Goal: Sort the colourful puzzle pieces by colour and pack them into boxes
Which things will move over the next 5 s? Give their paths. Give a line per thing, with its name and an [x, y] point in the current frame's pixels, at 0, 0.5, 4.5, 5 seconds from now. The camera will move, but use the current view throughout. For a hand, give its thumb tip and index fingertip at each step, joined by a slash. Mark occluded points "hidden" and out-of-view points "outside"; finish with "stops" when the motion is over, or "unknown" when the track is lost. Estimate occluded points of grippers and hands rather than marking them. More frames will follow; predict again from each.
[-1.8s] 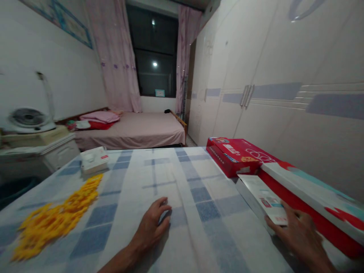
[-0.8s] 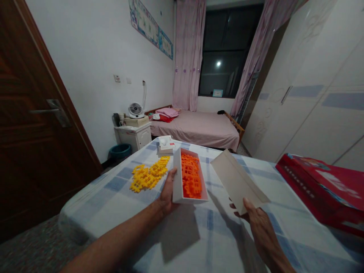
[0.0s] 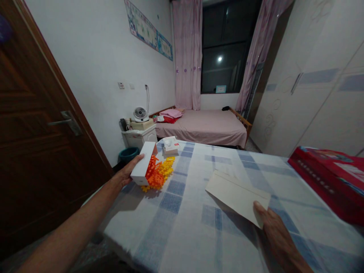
small white box lid with printed label: [238, 196] [236, 198] [189, 144] [189, 144]
small white box base: [144, 164] [162, 157] [188, 151] [188, 151]
bunch of orange puzzle pieces: [154, 174] [171, 180] stops
left hand: [146, 157]/[150, 161] [166, 155]/[161, 151] [240, 229]/[240, 233] [237, 229]/[243, 235]

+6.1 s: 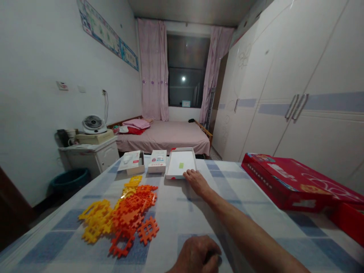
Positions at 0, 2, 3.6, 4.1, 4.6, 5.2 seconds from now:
white, teal and red shoebox lid: [181, 163] [181, 176] stops
red shoebox base: [350, 220] [228, 206] [168, 180] [174, 177] [225, 172] [193, 152]
bunch of green puzzle pieces: hidden [217, 196] [147, 202] [149, 214] stops
left hand: [211, 261]/[221, 257] [182, 234]/[183, 215] [161, 229]/[161, 229] [165, 231]/[168, 231] [166, 241]/[167, 219] [171, 253]/[183, 238]

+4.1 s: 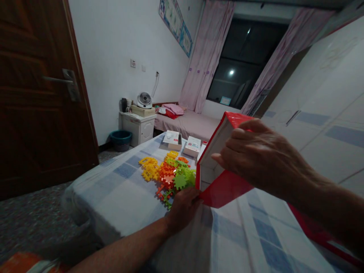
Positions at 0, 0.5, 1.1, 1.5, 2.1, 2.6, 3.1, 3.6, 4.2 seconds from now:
red shoebox base: [223, 162] [270, 178] [230, 150] [220, 154] stops
red printed box with hinged lid: [320, 215] [320, 215] [320, 215] [320, 215] [320, 215] [320, 215] [322, 216] [318, 240] [316, 268]
left hand: [199, 198]/[201, 199] [201, 204]/[209, 189] [198, 215]/[210, 210] [194, 209]/[205, 206] unknown
right hand: [219, 156]/[233, 163] [324, 212]/[318, 210] [224, 149]/[225, 150] [220, 158]/[222, 152] [297, 242]/[294, 236] [318, 243]/[316, 232] [318, 217]/[320, 212] [328, 250]/[323, 252] outside

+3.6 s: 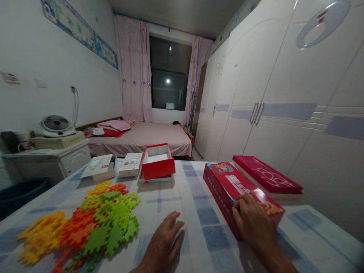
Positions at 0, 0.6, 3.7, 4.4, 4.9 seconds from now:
red printed box with hinged lid: [239, 196] [236, 224] [217, 194] [183, 173] [175, 171]
bunch of purple puzzle pieces: hidden hidden [207, 225] [95, 238] [60, 256]
left hand: [177, 235]/[184, 225] [211, 244]/[223, 240] [157, 264]/[142, 225] [145, 249]/[138, 247] [133, 239]/[130, 236]
right hand: [237, 204]/[237, 207] [219, 251]/[219, 250] unknown

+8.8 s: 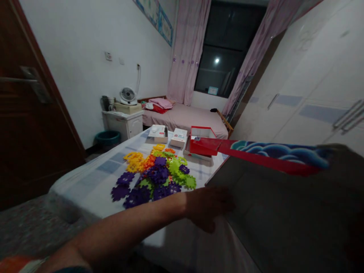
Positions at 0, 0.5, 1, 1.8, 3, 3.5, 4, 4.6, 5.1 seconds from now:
red printed box with hinged lid: [284, 190] [273, 189] [291, 191] [231, 152] stops
flat crimson lid with flower outline: [323, 191] [323, 191] [323, 191] [323, 191] hidden hidden [330, 179] [290, 178] [317, 213]
left hand: [215, 231]/[234, 209] [224, 216]/[232, 213] [153, 160]/[157, 155] [166, 175]/[172, 167] [218, 206]/[222, 209] unknown

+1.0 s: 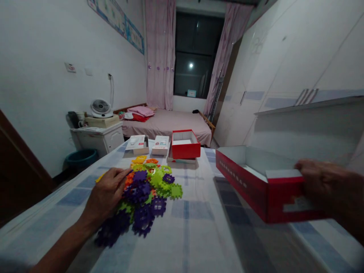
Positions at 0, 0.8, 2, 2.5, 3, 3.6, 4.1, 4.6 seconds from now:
red printed box with hinged lid: [267, 180] [214, 151] stops
flat crimson lid with flower outline: hidden [300, 169] hidden hidden [300, 158] [270, 164] [295, 192] [296, 209]
left hand: [128, 178]/[133, 171] [145, 192]/[151, 181] [208, 210]/[213, 213] unknown
right hand: [303, 161]/[295, 170] [221, 148]/[220, 153] unknown

